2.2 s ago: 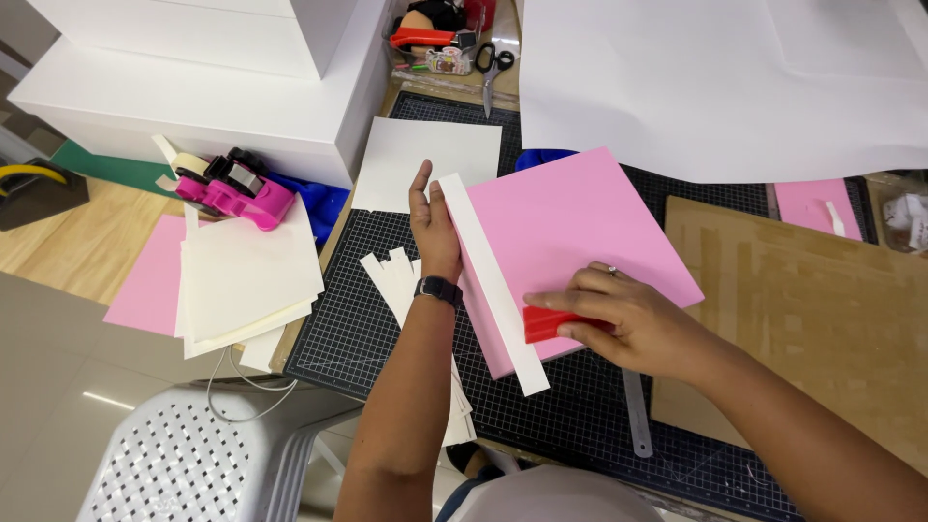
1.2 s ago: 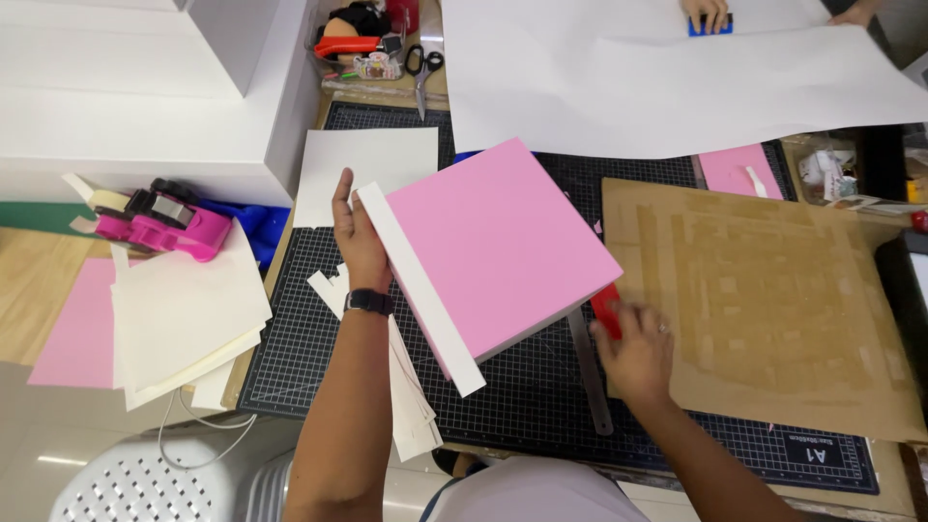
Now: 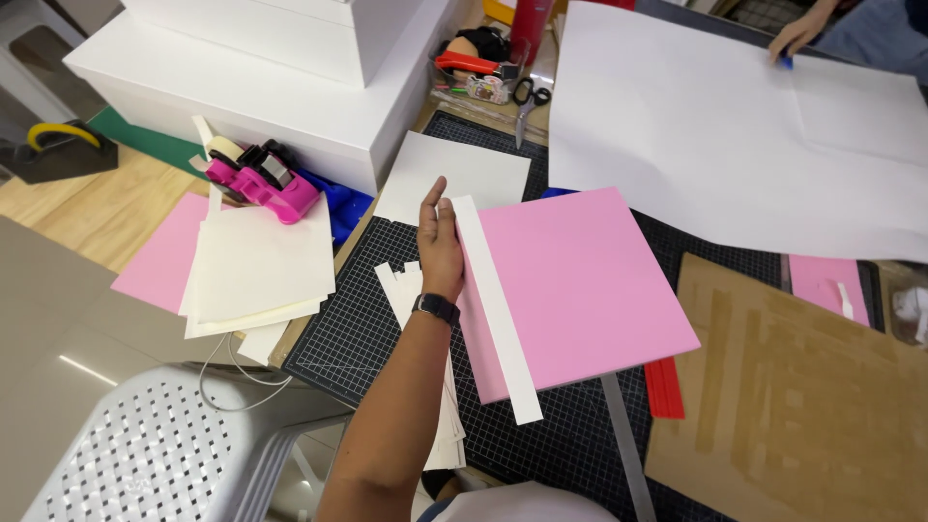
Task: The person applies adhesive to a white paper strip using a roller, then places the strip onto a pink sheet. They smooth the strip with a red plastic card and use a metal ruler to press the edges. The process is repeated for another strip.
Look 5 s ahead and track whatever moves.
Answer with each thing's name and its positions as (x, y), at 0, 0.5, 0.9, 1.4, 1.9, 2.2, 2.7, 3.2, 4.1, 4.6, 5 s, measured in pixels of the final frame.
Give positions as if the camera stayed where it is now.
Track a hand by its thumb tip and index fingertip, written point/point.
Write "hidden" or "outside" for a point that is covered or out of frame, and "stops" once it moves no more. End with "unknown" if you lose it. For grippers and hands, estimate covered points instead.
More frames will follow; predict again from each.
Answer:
metal ruler: hidden hidden hidden (578, 308) (546, 320) stops
left hand: (441, 207)/(440, 183) (431, 203)/(430, 179) (441, 203)/(441, 178) (434, 205)/(424, 190) (479, 215)/(433, 190) (494, 214)/(436, 184) (497, 215)/(440, 185) (492, 208)/(442, 185) (499, 220)/(444, 187) stops

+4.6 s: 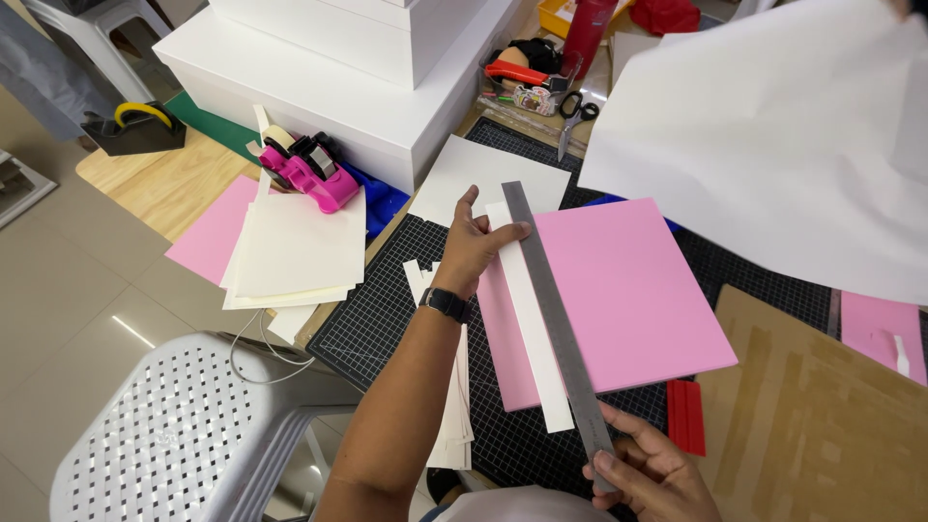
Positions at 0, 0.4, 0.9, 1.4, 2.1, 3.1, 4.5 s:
left hand: (523, 226)/(476, 190) (522, 226)/(475, 190) (522, 226)/(475, 191) (521, 225)/(475, 190) (513, 209)/(476, 189) (520, 225)/(474, 189) (515, 218)/(475, 187)

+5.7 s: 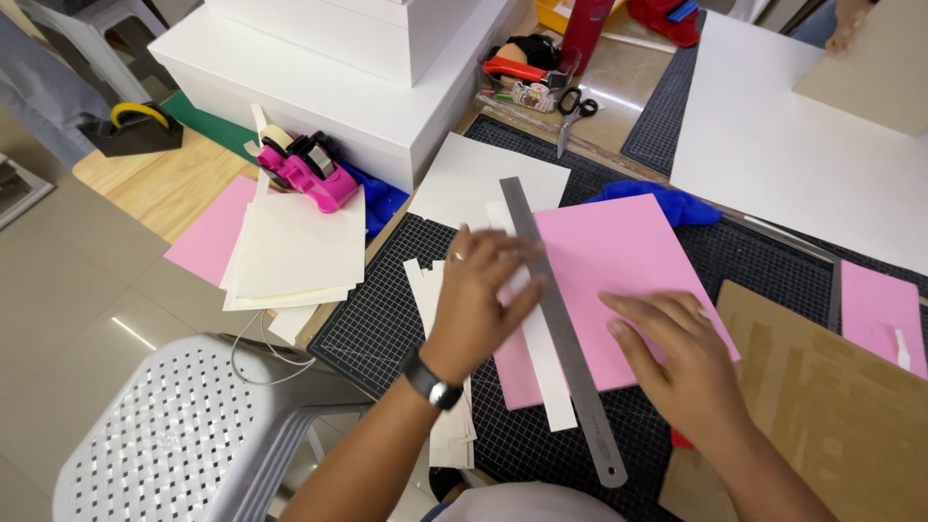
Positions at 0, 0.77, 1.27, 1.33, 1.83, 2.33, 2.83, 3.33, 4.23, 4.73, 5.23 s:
left hand: (541, 279)/(538, 251) (558, 327)/(545, 276) (561, 328)/(549, 272) (560, 328)/(549, 272) (556, 328)/(544, 273) (556, 329)/(544, 273) (556, 327)/(544, 275) (555, 330)/(542, 275) (557, 331)/(543, 277) (559, 331)/(545, 275) (537, 307)/(527, 256)
right hand: (614, 328)/(603, 301) (552, 268)/(535, 251) (553, 268)/(535, 249) (553, 268)/(535, 249) (550, 268)/(532, 249) (548, 268)/(530, 249) (547, 268)/(530, 250) (547, 269)/(531, 253) (548, 267)/(536, 251) (549, 266)/(537, 250) (556, 263)/(542, 243)

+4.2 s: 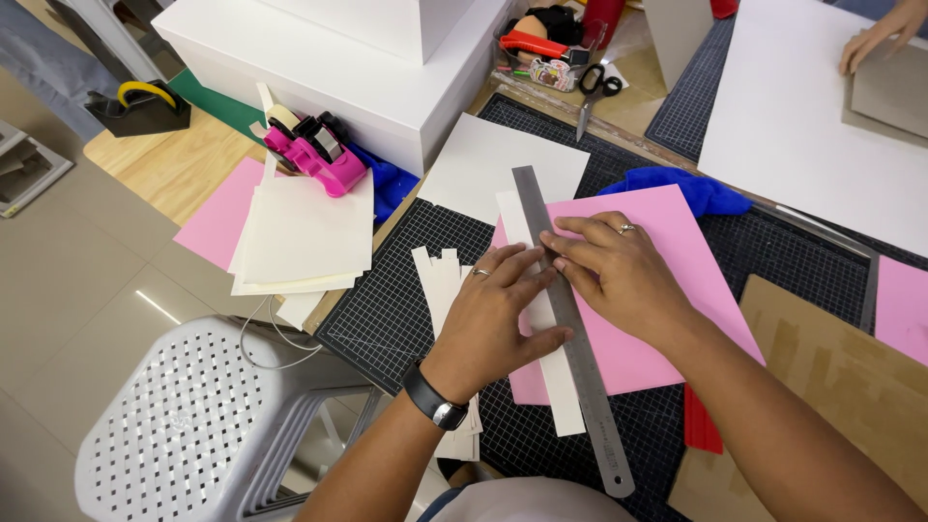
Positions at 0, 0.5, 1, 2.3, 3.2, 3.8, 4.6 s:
white paper strip: hidden hidden hidden (455, 348) (446, 311) outside outside
left hand: (568, 331)/(556, 273) (570, 332)/(558, 271) (548, 307)/(539, 252) (455, 301)/(462, 240) (451, 290)/(464, 280) outside outside
right hand: (562, 261)/(549, 244) (562, 260)/(550, 243) (570, 258)/(556, 236) (738, 395)/(742, 351) (782, 478)/(781, 438) outside outside

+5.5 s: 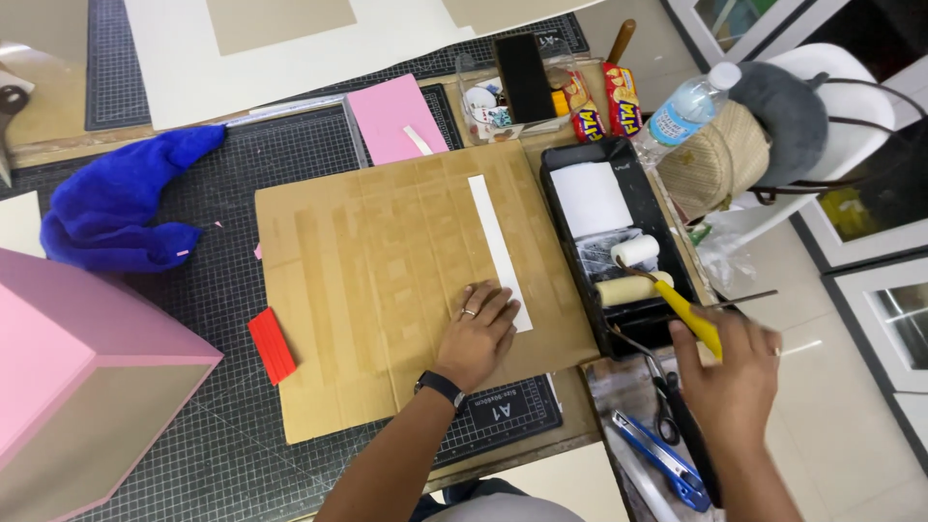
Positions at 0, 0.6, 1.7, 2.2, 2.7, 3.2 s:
yellow-handled glue roller: (667, 293) (670, 244) (644, 239) (639, 241) (637, 245) (612, 268)
right hand: (669, 330)/(688, 311) (677, 276)/(682, 248) (659, 265)/(654, 246) (652, 259)/(648, 243) (651, 265)/(649, 246) (633, 296)/(626, 272)

